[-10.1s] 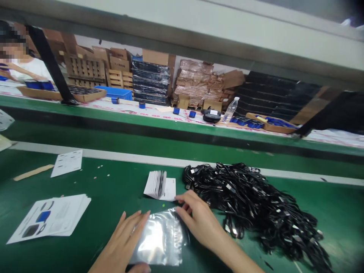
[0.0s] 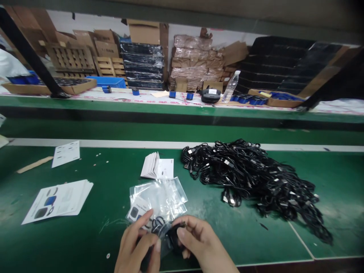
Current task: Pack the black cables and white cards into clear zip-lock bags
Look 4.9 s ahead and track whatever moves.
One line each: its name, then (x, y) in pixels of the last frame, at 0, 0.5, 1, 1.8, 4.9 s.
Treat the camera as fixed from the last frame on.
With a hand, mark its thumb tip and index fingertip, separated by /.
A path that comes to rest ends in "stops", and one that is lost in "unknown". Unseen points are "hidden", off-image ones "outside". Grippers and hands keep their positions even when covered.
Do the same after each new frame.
clear zip-lock bag: (149, 226) (149, 233) (156, 255) (165, 250) hidden
coiled black cable: (167, 231) (157, 232) (151, 250) (161, 247) hidden
white printed card: (137, 215) (137, 226) (148, 236) (172, 258) hidden
right hand: (173, 230)/(168, 230) (167, 239)/(169, 233) (164, 252)/(168, 257) (174, 228)/(180, 244) (159, 250)/(148, 261)

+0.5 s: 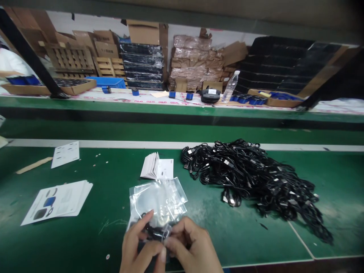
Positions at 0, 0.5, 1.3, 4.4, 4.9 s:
clear zip-lock bag: (149, 234) (156, 256) (165, 250) hidden hidden
coiled black cable: (158, 232) (152, 250) (161, 247) hidden hidden
white printed card: (137, 226) (149, 237) (173, 259) hidden hidden
clear zip-lock bag: hidden hidden hidden (149, 241) (140, 237)
right hand: (167, 239)/(169, 233) (164, 252)/(168, 257) (174, 228)/(180, 244) (159, 251)/(148, 262) (166, 261)/(151, 238)

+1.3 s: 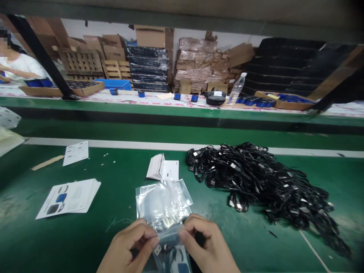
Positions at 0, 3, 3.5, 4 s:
clear zip-lock bag: hidden (155, 242) (146, 237) (138, 239)
right hand: (180, 230)/(186, 246) (164, 252)/(154, 262) (171, 263)/(156, 239) (166, 223)/(165, 231)

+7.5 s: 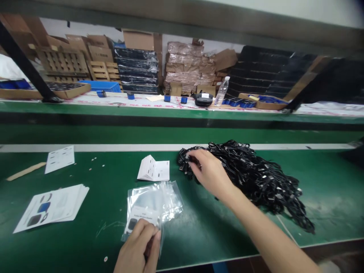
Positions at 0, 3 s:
coiled black cable: (190, 160) (160, 256)
right hand: (190, 165)/(185, 162) (180, 259)/(168, 217)

